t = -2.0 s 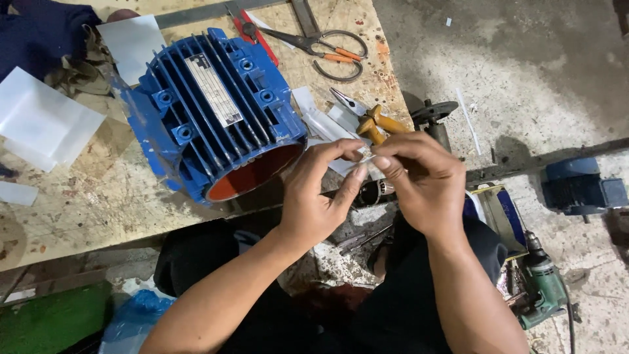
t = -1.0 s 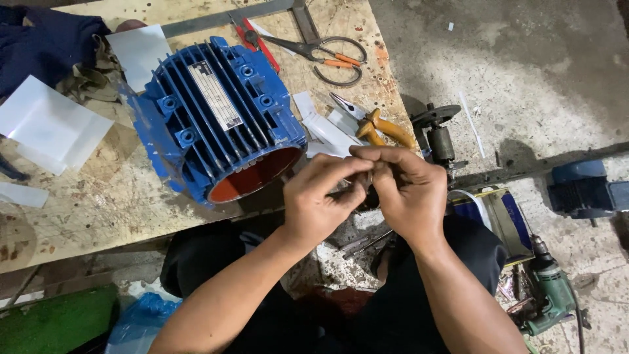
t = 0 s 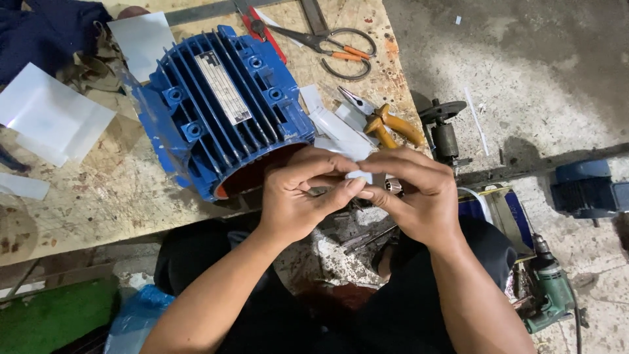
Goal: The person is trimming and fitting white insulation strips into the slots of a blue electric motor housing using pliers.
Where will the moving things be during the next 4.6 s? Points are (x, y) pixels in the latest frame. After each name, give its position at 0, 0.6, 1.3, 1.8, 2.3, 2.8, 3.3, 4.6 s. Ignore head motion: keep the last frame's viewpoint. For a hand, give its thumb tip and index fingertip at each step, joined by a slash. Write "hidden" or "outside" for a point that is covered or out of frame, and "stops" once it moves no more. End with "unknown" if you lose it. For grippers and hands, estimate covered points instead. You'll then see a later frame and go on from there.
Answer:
blue electric motor housing: (224, 113) (224, 113) (257, 93) (255, 95) (255, 95) (256, 95) (255, 94) (256, 102)
left hand: (362, 184)/(356, 165) (175, 153)/(72, 76) (299, 87)/(222, 32) (288, 105)/(206, 48) (283, 105)/(206, 50) (284, 105)/(211, 49) (280, 103)/(211, 48) (265, 103)/(206, 45)
right hand: (354, 191)/(358, 166) (360, 183)/(364, 172) (307, 149)/(312, 149) (299, 137)/(308, 148) (299, 140)/(311, 155) (301, 145)/(306, 156) (300, 154)/(308, 159) (304, 141)/(312, 148)

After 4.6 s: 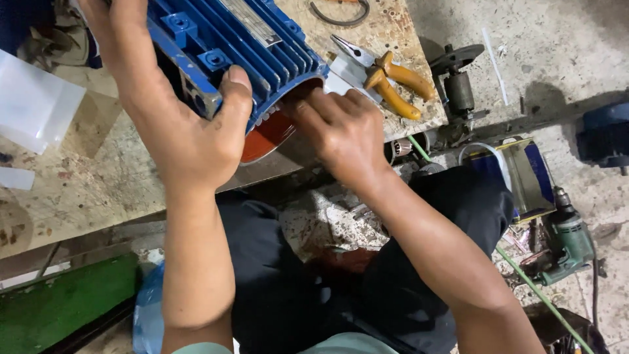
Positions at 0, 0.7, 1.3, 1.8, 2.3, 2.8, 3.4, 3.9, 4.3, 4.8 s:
yellow-handled long-nose pliers: (376, 65) (376, 65) (376, 65) (376, 65) (378, 70) (432, 103) (433, 130) (414, 136) (413, 137) (428, 133)
white insulation strip: hidden hidden hidden (357, 109) (358, 115) (357, 135) (360, 133) (348, 133) (337, 128) (339, 127)
left hand: (235, 60)/outside (241, 69)/outside (391, 190)/(416, 173) (369, 131)/(360, 105) (352, 122)/(365, 109) (366, 131)/(368, 118) (379, 126)/(377, 116) (381, 119)/(381, 109) (364, 111)/(368, 117) (368, 112)/(371, 116)
right hand: (294, 104)/(303, 112) (297, 131)/(318, 127) (361, 105)/(366, 97) (359, 136)/(374, 120) (372, 95)/(393, 47) (396, 116)/(389, 122) (384, 117)/(406, 144) (392, 115)/(398, 132) (375, 119)/(396, 145) (378, 118)/(393, 131)

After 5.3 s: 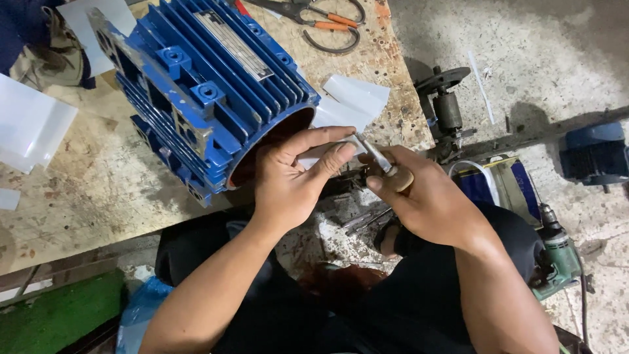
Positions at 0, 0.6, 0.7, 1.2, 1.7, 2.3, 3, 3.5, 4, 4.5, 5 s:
yellow-handled long-nose pliers: (390, 172) (383, 170) (385, 168) (396, 169) (416, 165) (436, 159) (414, 166) (400, 170) (400, 167) (391, 178) (383, 168)
white insulation strip: (326, 152) (327, 151) (326, 153) (358, 157) (373, 152) (371, 162) (370, 153) (332, 167) (348, 145) (330, 159) (331, 149)
left hand: (357, 149)/(354, 136) (357, 151)/(350, 134) (356, 154)/(351, 136) (354, 152)/(339, 141) (366, 157)/(371, 141) (369, 159)/(375, 150) (368, 162)/(373, 150) (358, 143)/(363, 144) (358, 147)/(358, 130) (360, 151)/(359, 133) (361, 153)/(356, 136)
right hand: (371, 180)/(368, 166) (360, 169)/(371, 153) (362, 171)/(372, 152) (353, 184)/(364, 171) (371, 156)/(390, 167) (383, 152)/(376, 155) (383, 144)/(384, 151) (370, 148)/(373, 148) (380, 176)/(372, 152) (370, 193)/(367, 167) (358, 167)/(365, 153)

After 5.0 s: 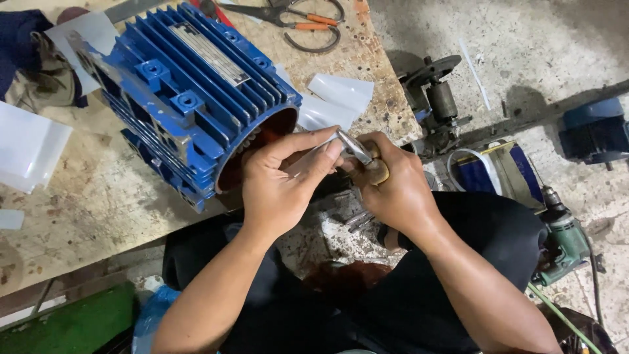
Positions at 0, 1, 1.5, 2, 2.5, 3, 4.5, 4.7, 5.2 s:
yellow-handled long-nose pliers: (370, 163) (410, 148) (358, 92) stops
white insulation strip: (316, 148) (342, 160) (346, 141) (348, 176) (355, 153) (352, 152) (346, 134) (346, 147) (363, 141)
left hand: (343, 150)/(338, 134) (366, 162)/(365, 142) (338, 144)/(349, 130) (343, 146)/(356, 141) (355, 153)/(352, 133) (346, 144)/(351, 130) (349, 145)/(343, 126) (348, 143)/(340, 127) (353, 151)/(358, 136)
right hand: (346, 164)/(352, 150) (367, 146)/(380, 150) (366, 120)/(378, 85) (357, 172)/(354, 162) (361, 140)/(367, 129) (357, 133)/(348, 118) (352, 132)/(360, 120) (353, 132)/(358, 121) (367, 134)/(348, 129)

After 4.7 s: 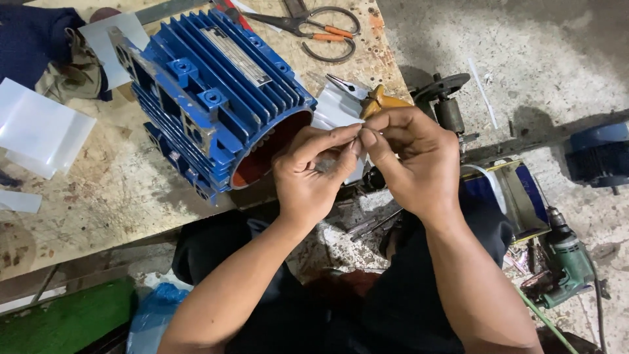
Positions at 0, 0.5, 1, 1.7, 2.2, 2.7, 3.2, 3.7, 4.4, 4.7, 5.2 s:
blue electric motor housing: (216, 104) (216, 104) (216, 104) (216, 104) (216, 104) (232, 89) (241, 84) stops
white insulation strip: (358, 148) (374, 143) (359, 155) (355, 171) (318, 156) hidden hidden hidden (292, 134) hidden hidden
left hand: (359, 144)/(353, 128) (363, 153)/(370, 138) (352, 148)/(348, 132) (341, 176)/(339, 161) (238, 198)/(210, 185) (247, 113)/(127, 16) (264, 94)/(151, 7) stops
right hand: (366, 133)/(370, 124) (378, 137)/(360, 131) (365, 131)/(374, 117) (342, 186)/(342, 163) (318, 167)/(321, 155) (293, 122)/(299, 128) (289, 117)/(296, 123) (291, 125)/(294, 123) (293, 148)/(300, 138) (289, 134)/(293, 133) (286, 133)/(291, 130)

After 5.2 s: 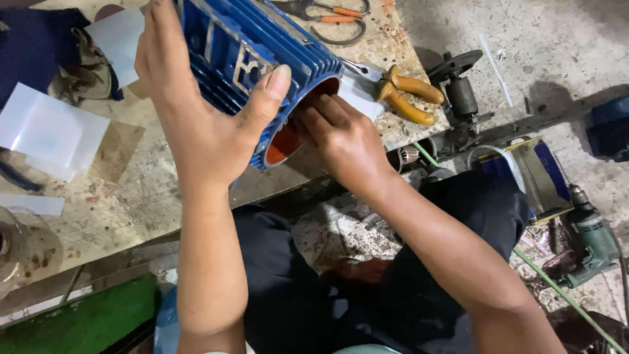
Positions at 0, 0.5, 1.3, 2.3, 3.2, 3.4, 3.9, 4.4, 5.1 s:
blue electric motor housing: (254, 71) (252, 71) (257, 71) (234, 89) stops
left hand: (278, 81)/outside (269, 84)/outside (261, 82)/outside (392, 165)/(386, 135) (381, 131)/(379, 121) (378, 130)/(376, 121) (373, 134)/(375, 123) (375, 127)/(373, 113) (359, 115)/(362, 120)
right hand: (302, 120)/(307, 116) (313, 102)/(313, 108) (312, 96)/(316, 98) (381, 103)/(383, 101) (391, 123)/(391, 115) (391, 130)/(386, 126) (379, 134)/(378, 130) (380, 120)/(377, 125) (373, 126)/(373, 119)

